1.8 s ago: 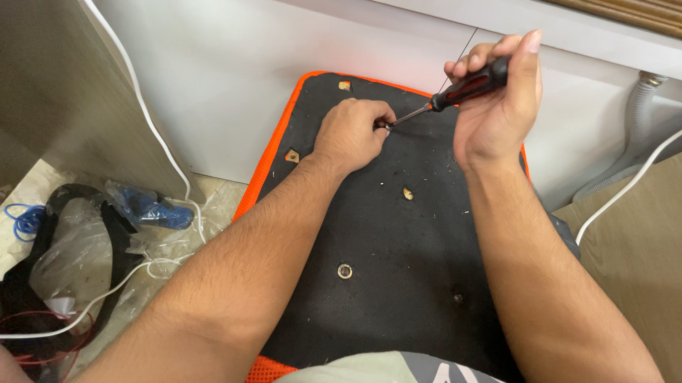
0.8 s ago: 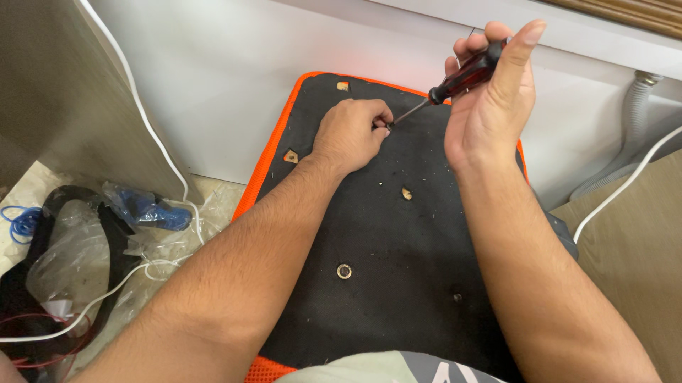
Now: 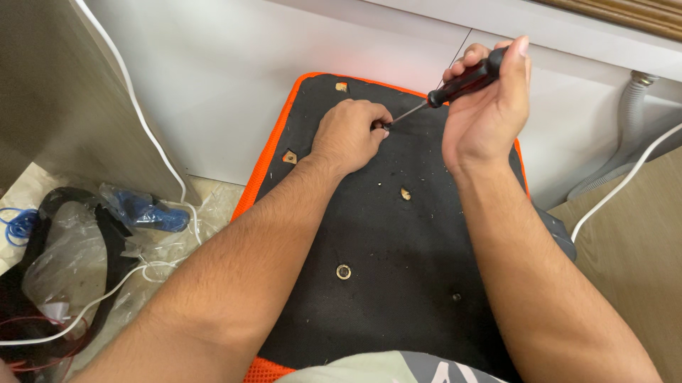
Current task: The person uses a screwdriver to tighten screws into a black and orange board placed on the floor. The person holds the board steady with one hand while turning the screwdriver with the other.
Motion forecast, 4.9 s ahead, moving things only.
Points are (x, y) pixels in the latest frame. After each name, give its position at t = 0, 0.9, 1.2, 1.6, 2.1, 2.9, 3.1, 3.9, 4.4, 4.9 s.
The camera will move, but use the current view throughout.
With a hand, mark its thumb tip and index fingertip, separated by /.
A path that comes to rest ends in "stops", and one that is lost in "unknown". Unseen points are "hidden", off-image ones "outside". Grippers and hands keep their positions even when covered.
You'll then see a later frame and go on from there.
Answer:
red and black screwdriver: (453, 88) (450, 85) (451, 87) (438, 83) (451, 86) (455, 77) (449, 80) (450, 76) (418, 88) (406, 98)
small dark screw: (384, 126) (384, 128) (383, 126) (378, 120) (376, 119) (377, 120) (376, 120) (365, 108) hidden hidden
left hand: (384, 133)/(385, 124) (388, 137)/(383, 127) (388, 134)/(382, 126) (385, 127)/(383, 119) (380, 126)/(382, 117) (377, 125)/(381, 118) (377, 124)/(382, 116) (369, 114)/(366, 103) (357, 115)/(367, 100) (367, 122)/(358, 110)
right hand: (536, 43)/(496, 54) (540, 43)/(474, 46) (537, 47)/(476, 51) (505, 43)/(472, 45) (529, 52)/(486, 45) (509, 44)/(510, 31) (468, 44)/(485, 32) (476, 51)/(494, 43) (433, 85)/(446, 74) (414, 101)/(427, 86)

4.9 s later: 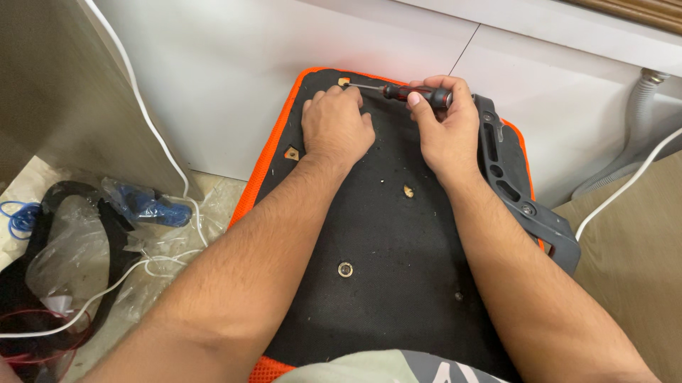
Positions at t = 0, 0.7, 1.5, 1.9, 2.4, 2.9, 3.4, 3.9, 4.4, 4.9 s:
red and black screwdriver: (405, 94) (417, 97) (421, 98) (420, 98) (416, 69) (405, 52) (396, 28) (399, 33) (398, 37) (396, 41)
left hand: (366, 118)/(357, 107) (354, 98)/(349, 99) (335, 75)/(340, 58) (343, 75)/(351, 61) (342, 77)/(349, 66) (342, 81)/(350, 69) (354, 75)/(352, 76) stops
right hand: (413, 97)/(425, 82) (441, 95)/(445, 94) (453, 95)/(457, 94) (451, 95)/(459, 93) (438, 62)/(454, 52) (420, 36)/(437, 22) (406, 7)/outside (405, 22)/(416, 13) (408, 23)/(417, 23) (407, 24)/(417, 19)

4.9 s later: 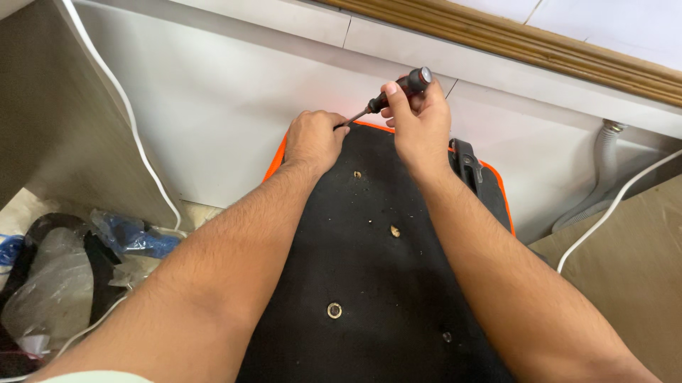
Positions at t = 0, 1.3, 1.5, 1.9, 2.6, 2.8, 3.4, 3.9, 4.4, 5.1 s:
red and black screwdriver: (384, 99) (382, 91) (380, 88) (373, 81) (351, 65) (367, 73) (351, 66) (346, 66) (338, 64) (349, 67)
left hand: (347, 129)/(345, 124) (340, 126)/(339, 121) (341, 128)/(340, 123) (350, 122)/(342, 119) (338, 112)/(341, 110) (336, 115)/(340, 114) (339, 113)/(345, 108) stops
right hand: (391, 86)/(400, 82) (389, 88)/(400, 60) (384, 80)/(399, 67) (372, 70)/(385, 66) (371, 135)/(376, 117) (371, 140)/(371, 129) (359, 150)/(359, 134) (335, 158)/(356, 113) (342, 156)/(354, 122) (355, 135)/(354, 109)

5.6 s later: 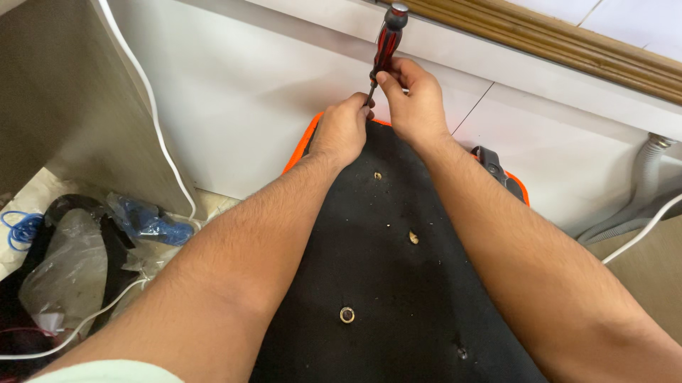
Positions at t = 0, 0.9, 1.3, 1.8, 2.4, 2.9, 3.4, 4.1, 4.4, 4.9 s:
red and black screwdriver: (382, 60) (396, 65) (399, 66) (399, 68) (392, 71) (392, 71) (401, 77) stops
left hand: (365, 107)/(371, 105) (363, 125)/(367, 112) (369, 121)/(368, 115) (369, 121)/(368, 119) (367, 119)/(365, 116) (366, 116)/(365, 121) (368, 117)/(369, 116) (374, 118)/(373, 119) stops
right hand: (381, 76)/(380, 66) (381, 81)/(384, 77) (382, 80)/(388, 78) (380, 81)/(386, 79) (375, 88)/(379, 80) (376, 89)/(383, 89) (379, 89)/(392, 88) (386, 89)/(389, 75) stops

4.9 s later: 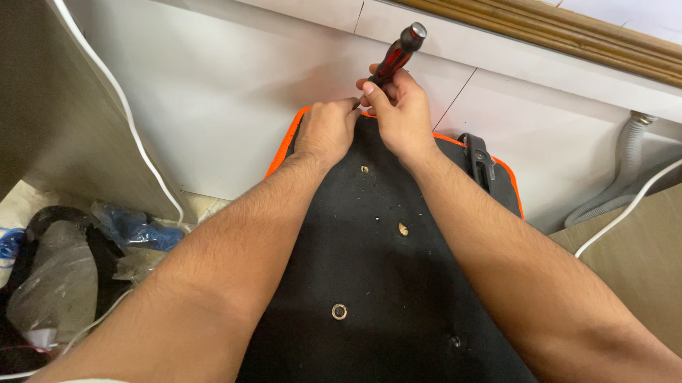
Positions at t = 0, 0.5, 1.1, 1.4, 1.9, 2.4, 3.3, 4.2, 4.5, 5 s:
red and black screwdriver: (388, 68) (387, 70) (389, 78) (388, 75) (383, 77) (398, 85) (380, 72) (386, 79) (386, 75) (385, 71)
left hand: (357, 111)/(358, 112) (350, 122)/(350, 108) (344, 118)/(351, 110) (349, 122)/(350, 105) stops
right hand: (368, 84)/(371, 71) (363, 86)/(376, 80) (369, 86)/(375, 73) (368, 87)/(375, 78) (365, 87)/(366, 81) (378, 86)/(377, 86) (362, 88)/(370, 78) (369, 87)/(372, 80) (369, 86)/(373, 74) (367, 84)/(370, 75)

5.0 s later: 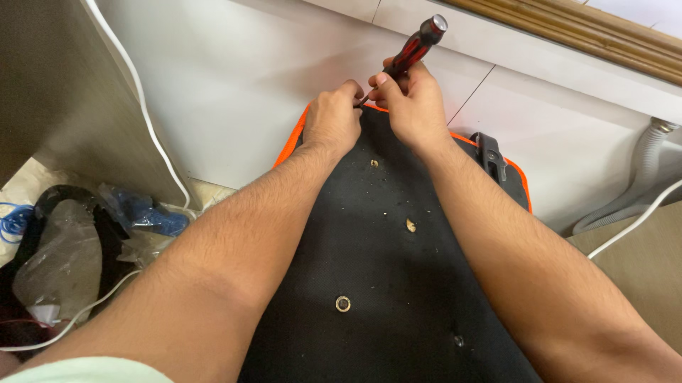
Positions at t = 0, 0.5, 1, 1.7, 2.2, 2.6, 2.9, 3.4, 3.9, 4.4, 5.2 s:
red and black screwdriver: (401, 63) (402, 64) (397, 60) (402, 67) (412, 72) (402, 67) (400, 60) stops
left hand: (358, 112)/(358, 98) (360, 113)/(357, 97) (360, 115)/(358, 101) (360, 112)/(356, 106) (361, 112)/(358, 108) (362, 113)/(357, 107) (360, 113)/(361, 105) (362, 110)/(363, 106) (363, 109)/(363, 105) (366, 99)/(363, 104) (370, 95)/(364, 95)
right hand: (382, 75)/(386, 66) (377, 72)/(392, 69) (378, 72)/(390, 70) (382, 73)/(391, 62) (388, 75)/(397, 75) (382, 77)/(394, 73) (380, 73)/(382, 63) (383, 72)/(385, 60) (382, 68)/(387, 54) (378, 74)/(381, 66) (376, 70)/(388, 74)

